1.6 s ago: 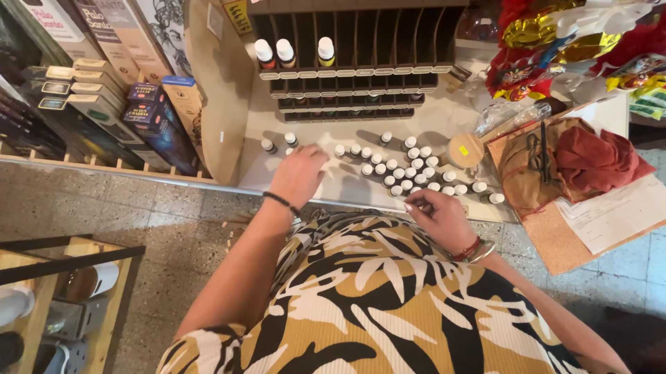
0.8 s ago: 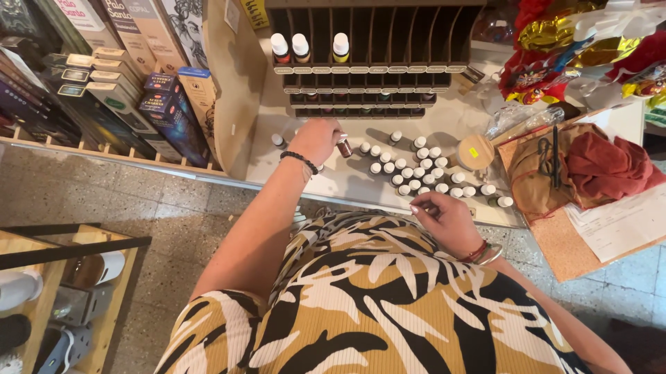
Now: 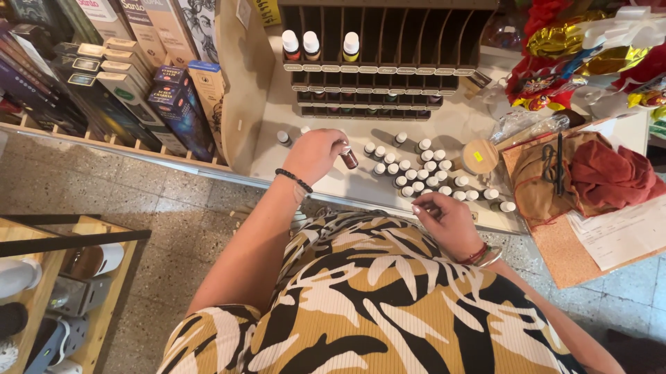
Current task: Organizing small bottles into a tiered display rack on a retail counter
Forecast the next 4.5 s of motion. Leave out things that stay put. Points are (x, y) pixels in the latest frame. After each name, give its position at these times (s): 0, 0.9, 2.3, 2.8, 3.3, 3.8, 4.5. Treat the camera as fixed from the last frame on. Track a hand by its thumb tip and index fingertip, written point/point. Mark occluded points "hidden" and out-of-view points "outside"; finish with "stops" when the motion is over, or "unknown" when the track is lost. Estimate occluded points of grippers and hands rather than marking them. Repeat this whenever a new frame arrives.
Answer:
small white-capped bottle with red-brown label: (349, 157) (334, 52) (331, 45) stops
left hand: (344, 146)/(344, 142) (315, 45)/(331, 44) (331, 132)/(332, 135) (381, 154)/(382, 158) (366, 141)/(360, 143) (374, 149)/(368, 149) (345, 171)/(343, 168)
right hand: (415, 209)/(414, 202) (420, 212)/(419, 207) (420, 215)/(420, 208) (416, 216)/(416, 209) (417, 216)/(416, 209) (414, 214)/(414, 208) (497, 206)/(511, 195)

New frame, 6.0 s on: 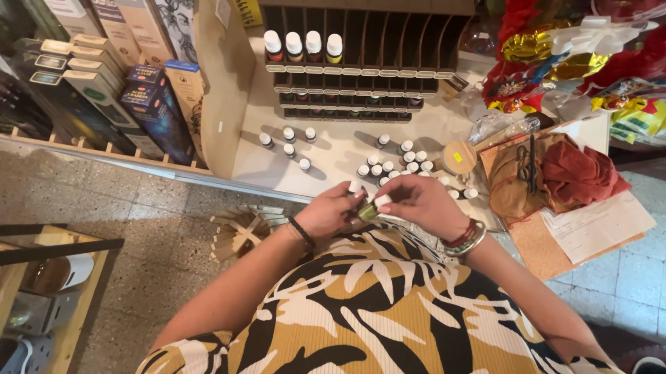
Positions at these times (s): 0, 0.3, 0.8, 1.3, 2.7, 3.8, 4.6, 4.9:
small white-capped bottle with green label: (355, 191) (358, 199) (341, 196) (278, 181) (267, 187) (258, 184) (268, 184) (271, 184)
small white-capped bottle with green label: (374, 208) (363, 212) (334, 206) (270, 190) (258, 193) (248, 190) (258, 190) (260, 191)
small white-capped bottle with pink label: (363, 171) (363, 171) (363, 171) (363, 171) hidden (359, 170) (353, 167) (338, 167)
left hand: (360, 196)/(365, 192) (369, 229)/(361, 206) (354, 216)/(352, 201) (295, 190)/(288, 188) (277, 202)/(278, 197) (271, 196)/(272, 192) (281, 191)/(278, 194) (285, 192)/(281, 195)
right hand: (378, 212)/(378, 191) (363, 218)/(361, 200) (345, 208)/(345, 193) (350, 195)/(350, 176) (342, 187)/(344, 170) (358, 175)/(359, 162) (355, 170)/(353, 160) (347, 166)/(343, 153)

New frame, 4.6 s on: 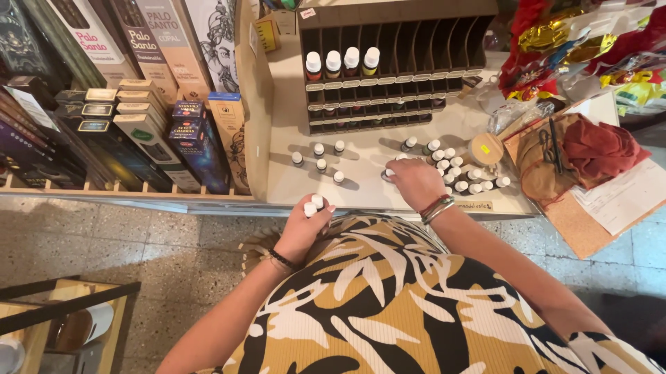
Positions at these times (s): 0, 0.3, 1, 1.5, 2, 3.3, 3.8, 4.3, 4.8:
small white-capped bottle with green label: (317, 203) (320, 202) (323, 206) (326, 211) (343, 218) (328, 204) (324, 203) (324, 206) (324, 210)
small white-capped bottle with green label: (310, 210) (312, 211) (315, 213) (318, 218) (335, 228) (323, 215) (319, 214) (320, 217) (320, 220)
small white-capped bottle with pink label: (388, 175) (389, 176) (421, 187) (421, 190) (377, 220) (360, 210) (358, 209) (357, 212) (358, 216)
left hand: (334, 208)/(330, 211) (338, 208)/(333, 212) (341, 212)/(336, 215) (344, 216)/(339, 219) (367, 234)/(357, 228) (352, 213)/(340, 213) (348, 211)/(337, 211) (350, 215)/(336, 213) (351, 218)/(337, 216)
right hand: (391, 178)/(388, 168) (399, 173)/(393, 161) (428, 170)/(422, 161) (431, 172)/(427, 165) (377, 207)/(375, 199) (370, 206)/(370, 194) (367, 207)/(368, 195) (365, 209)/(365, 195) (366, 215)/(366, 201)

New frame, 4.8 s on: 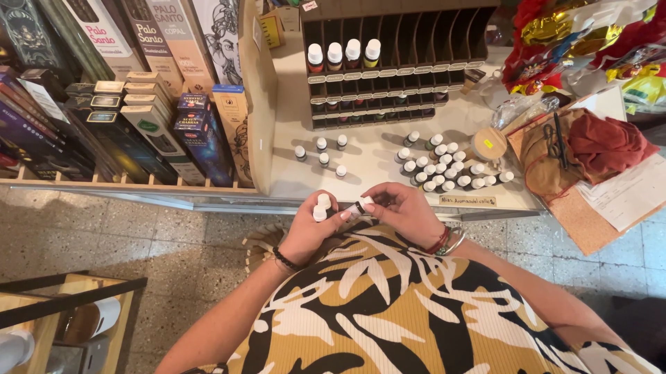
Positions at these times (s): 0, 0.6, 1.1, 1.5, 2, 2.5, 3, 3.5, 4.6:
small white-capped bottle with green label: (324, 203) (321, 202) (319, 200) (319, 199) (317, 198) (315, 197) (317, 196) (324, 199) (289, 167)
small white-capped bottle with green label: (319, 213) (318, 214) (315, 211) (313, 209) (312, 208) (311, 209) (313, 209) (320, 211) (285, 176)
small white-capped bottle with pink label: (357, 209) (356, 209) (354, 207) (353, 205) (350, 203) (347, 202) (351, 201) (358, 200) (382, 176)
left hand: (349, 211)/(336, 209) (347, 211)/(333, 209) (344, 208)/(331, 207) (343, 204)/(332, 206) (341, 204)/(328, 204) (341, 205)/(328, 203) (343, 206)/(331, 203) (349, 207)/(336, 203) (301, 169)/(299, 171)
right hand: (365, 207)/(365, 194) (365, 208)/(366, 197) (364, 207)/(364, 196) (361, 203)/(363, 192) (360, 199)/(359, 188) (356, 198)/(353, 188) (357, 202)/(355, 189) (362, 201)/(360, 190) (379, 184)/(379, 174)

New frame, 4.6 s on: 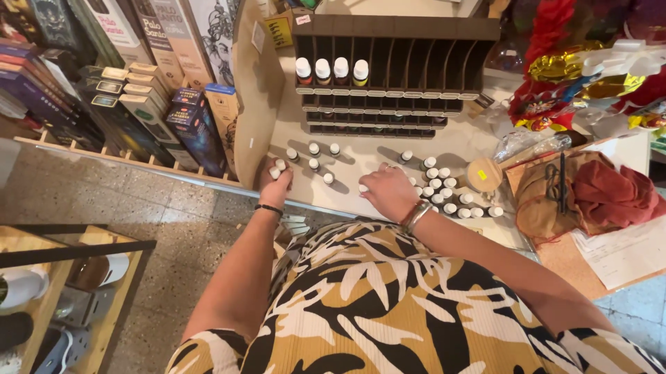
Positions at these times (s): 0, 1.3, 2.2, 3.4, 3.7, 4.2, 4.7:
small white-capped bottle with pink label: hidden hidden hidden (387, 175) (387, 172) (369, 177) (365, 175)
right hand: (361, 196)/(363, 187) (442, 172)/(440, 160) (415, 163)/(413, 150) (398, 162)/(393, 157) (396, 163)/(393, 158) (368, 182)/(369, 175) (389, 187)/(397, 173)

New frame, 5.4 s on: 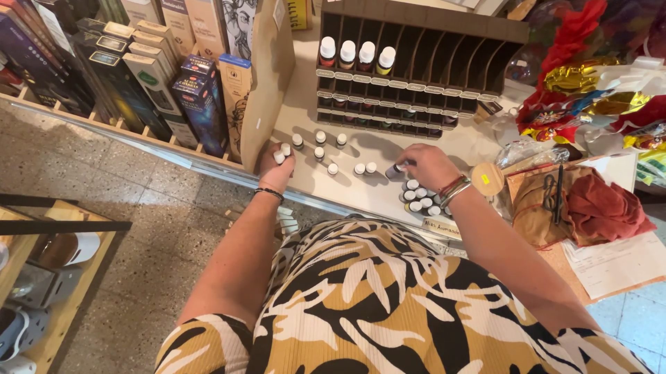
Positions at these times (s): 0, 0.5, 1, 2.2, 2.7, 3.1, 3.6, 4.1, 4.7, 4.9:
small white-capped bottle with purple label: (394, 170) (395, 171) (392, 174) (391, 172) (392, 174) (389, 176) (404, 159) (426, 154) (419, 151) (418, 151)
right hand: (405, 170)/(400, 164) (407, 166)/(401, 166) (396, 173)/(391, 173) (395, 178)/(398, 169) (392, 179)/(397, 170) (388, 181)/(391, 171) (405, 172)/(408, 161) (427, 163)/(432, 159) (420, 162)/(427, 157) (419, 161)/(425, 158)

